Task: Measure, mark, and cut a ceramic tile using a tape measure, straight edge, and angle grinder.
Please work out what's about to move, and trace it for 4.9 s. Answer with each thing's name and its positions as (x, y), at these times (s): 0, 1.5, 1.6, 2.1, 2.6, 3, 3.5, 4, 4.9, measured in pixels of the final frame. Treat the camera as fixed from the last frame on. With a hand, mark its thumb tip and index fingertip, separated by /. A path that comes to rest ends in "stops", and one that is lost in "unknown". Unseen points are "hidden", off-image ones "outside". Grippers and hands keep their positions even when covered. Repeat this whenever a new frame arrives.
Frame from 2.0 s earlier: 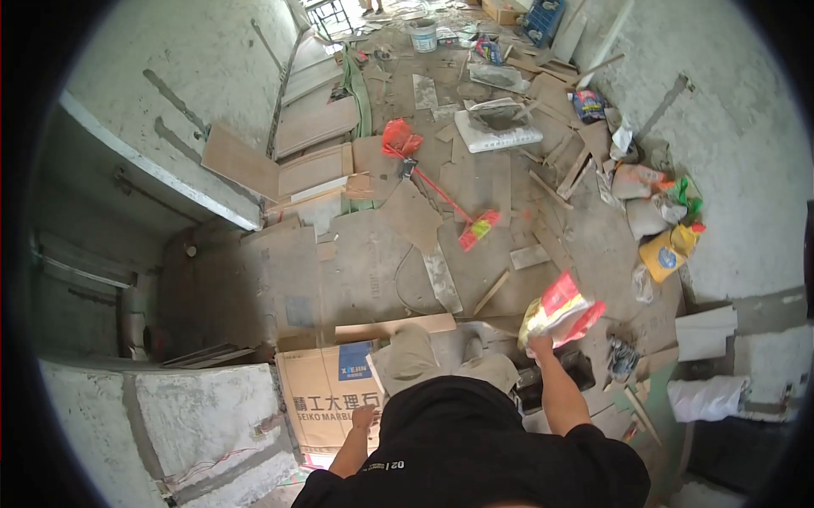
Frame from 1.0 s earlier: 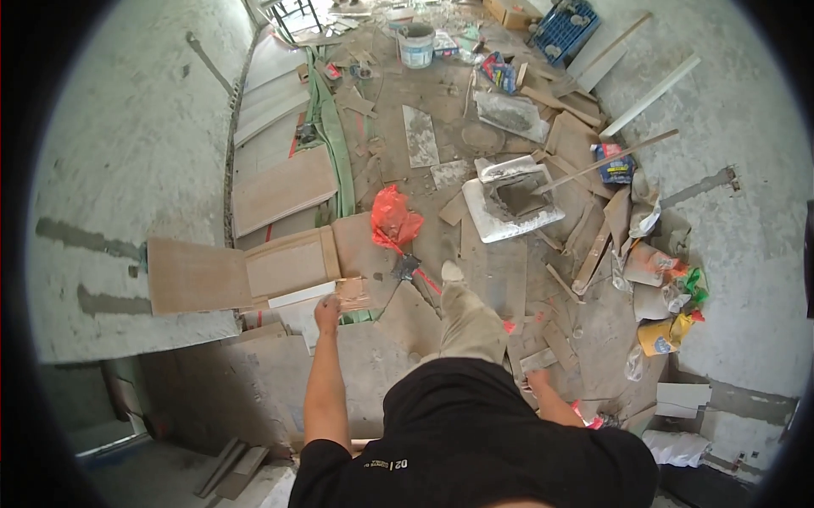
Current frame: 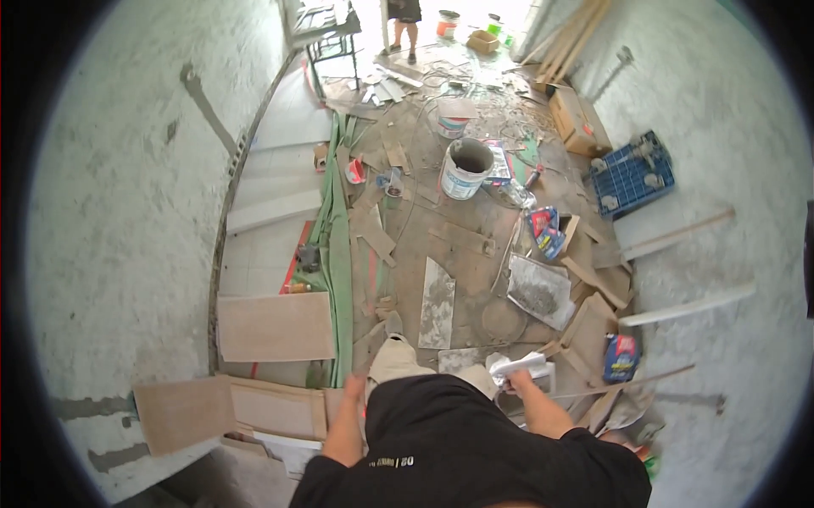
left hand: (368, 370)/(364, 373) (379, 84)/(378, 89) (376, 60)/(377, 64) (399, 42)/(396, 46) (417, 25)/(416, 30) (435, 22)/(435, 24) (442, 2)/(441, 5) (448, 9)/(446, 12) outside
right hand: (504, 369)/(503, 377) (480, 106)/(481, 112) (485, 97)/(486, 102) (474, 83)/(473, 85) (493, 24)/(492, 26) (490, 30)/(491, 31) (490, 19)/(491, 21) outside outside

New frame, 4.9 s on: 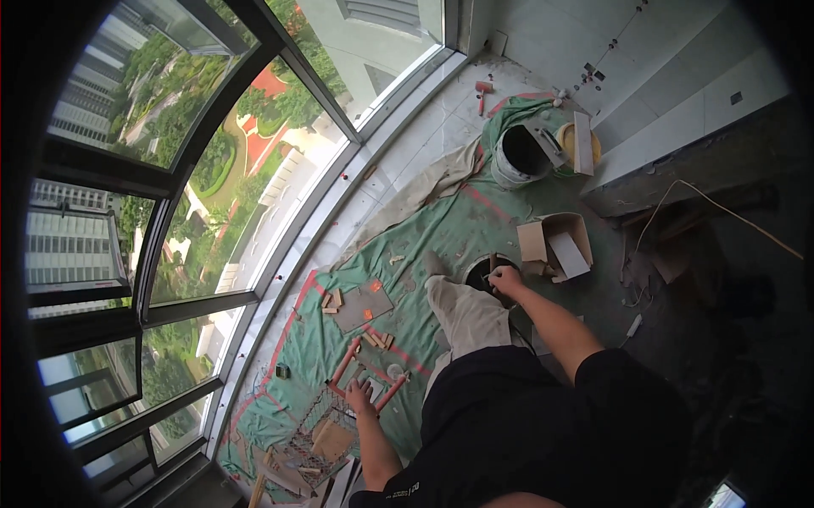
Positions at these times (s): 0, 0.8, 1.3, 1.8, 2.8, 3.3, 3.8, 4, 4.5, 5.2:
black and red tile leveler: hidden hidden (497, 77) (497, 77) (497, 77) (496, 76) (462, 74) (458, 77) stops
left hand: (354, 375)/(359, 374) (390, 166)/(379, 176) (422, 79)/(417, 86) (420, 68)/(417, 74) (440, 90)/(435, 89) (437, 87)/(434, 87) (463, 79)/(459, 79) (463, 81)/(460, 83) (457, 82)/(461, 84) (456, 82)/(454, 85)
right hand: (489, 278)/(490, 280) (514, 125)/(511, 130) (503, 135)/(502, 141) (491, 101)/(493, 106) (494, 97)/(496, 99) (498, 81)/(505, 82) (463, 81)/(465, 82) stops

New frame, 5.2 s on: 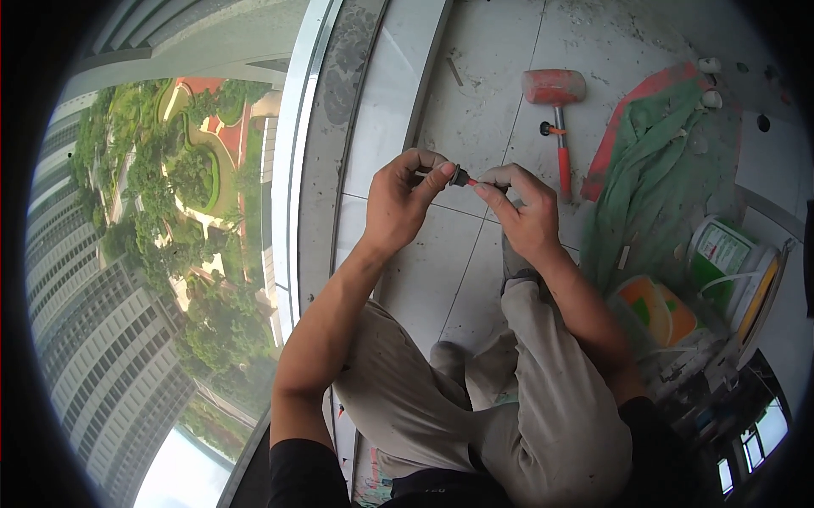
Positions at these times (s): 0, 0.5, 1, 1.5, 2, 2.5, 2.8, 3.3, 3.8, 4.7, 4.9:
black and red tile leveler: (463, 178) (456, 193) (463, 185) (452, 206) (462, 217) (363, 196) (355, 197) (362, 197) (365, 197) (359, 201) (358, 201)
left hand: (452, 168)/(449, 174) (437, 133)/(439, 152) (449, 173)/(449, 182) (445, 179)/(436, 183) (467, 219)/(464, 205) (356, 193)/(355, 181) (342, 204)/(344, 195) (351, 206)/(356, 195) (360, 203)/(353, 202) stops
right hand: (482, 186)/(490, 179) (477, 198)/(484, 190) (480, 194)/(483, 190) (477, 208)/(480, 203) (479, 199)/(479, 189) (446, 207)/(451, 206) (454, 209)/(458, 208) (456, 208)/(461, 207) (445, 212)/(451, 210) (367, 193)/(364, 197) (366, 193)/(365, 196)

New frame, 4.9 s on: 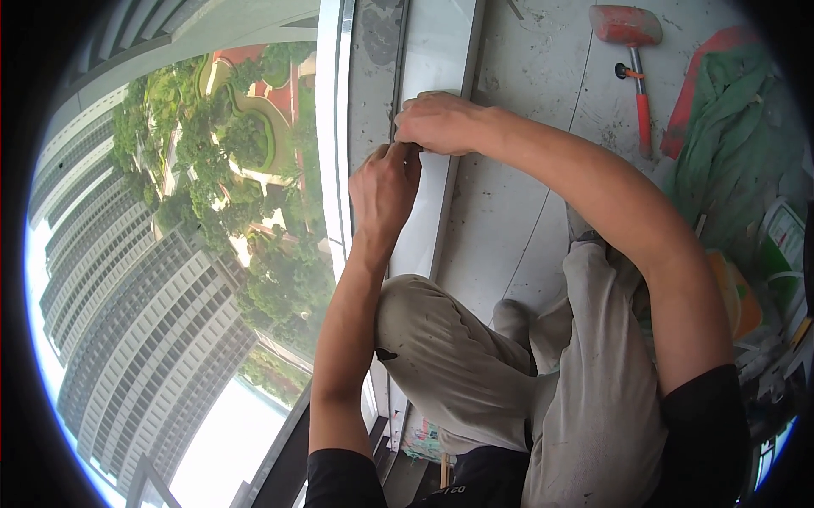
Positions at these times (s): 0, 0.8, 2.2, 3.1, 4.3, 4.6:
right hand: (423, 138)/(422, 141) (421, 141)/(426, 139) (424, 143)/(427, 138) (423, 147)/(426, 140) (420, 157)/(428, 145) (426, 152)/(431, 140)

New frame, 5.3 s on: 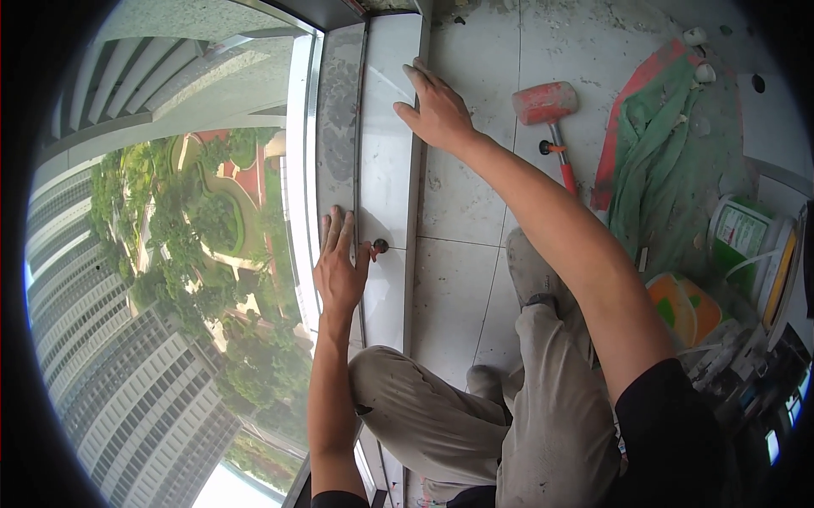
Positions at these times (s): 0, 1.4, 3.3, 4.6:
left hand: (365, 242)/(350, 213) (367, 223)/(351, 194) outside outside
right hand: (397, 104)/(411, 66) (634, 361)/(637, 353) (638, 224)/(641, 232) (628, 189)/(632, 193)

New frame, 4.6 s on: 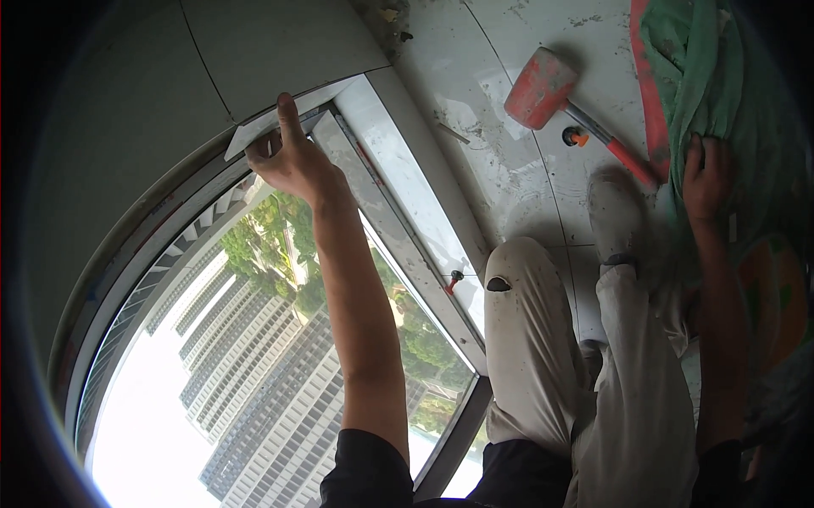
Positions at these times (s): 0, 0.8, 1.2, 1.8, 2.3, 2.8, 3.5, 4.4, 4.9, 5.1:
small white rectangular tile: (282, 117) (282, 115) (274, 116) (272, 116) (269, 115) (273, 115) (271, 124) (407, 229) hidden (721, 500)
left hand: (287, 99)/(268, 124) (288, 99)/(214, 150) (289, 99)/(223, 138) (286, 102)/(222, 143) (285, 101)/(225, 139) (294, 98)/(226, 141) (284, 117)/(229, 148) (291, 283)/(288, 274) outside (722, 484)/(709, 472)
right hand: (695, 139)/(702, 140) (698, 136)/(705, 137) (701, 139)/(706, 133) (702, 140)/(707, 137) (702, 138)/(707, 134) (702, 139)/(707, 134) (697, 139)/(703, 141) (638, 180)/(647, 172) unknown

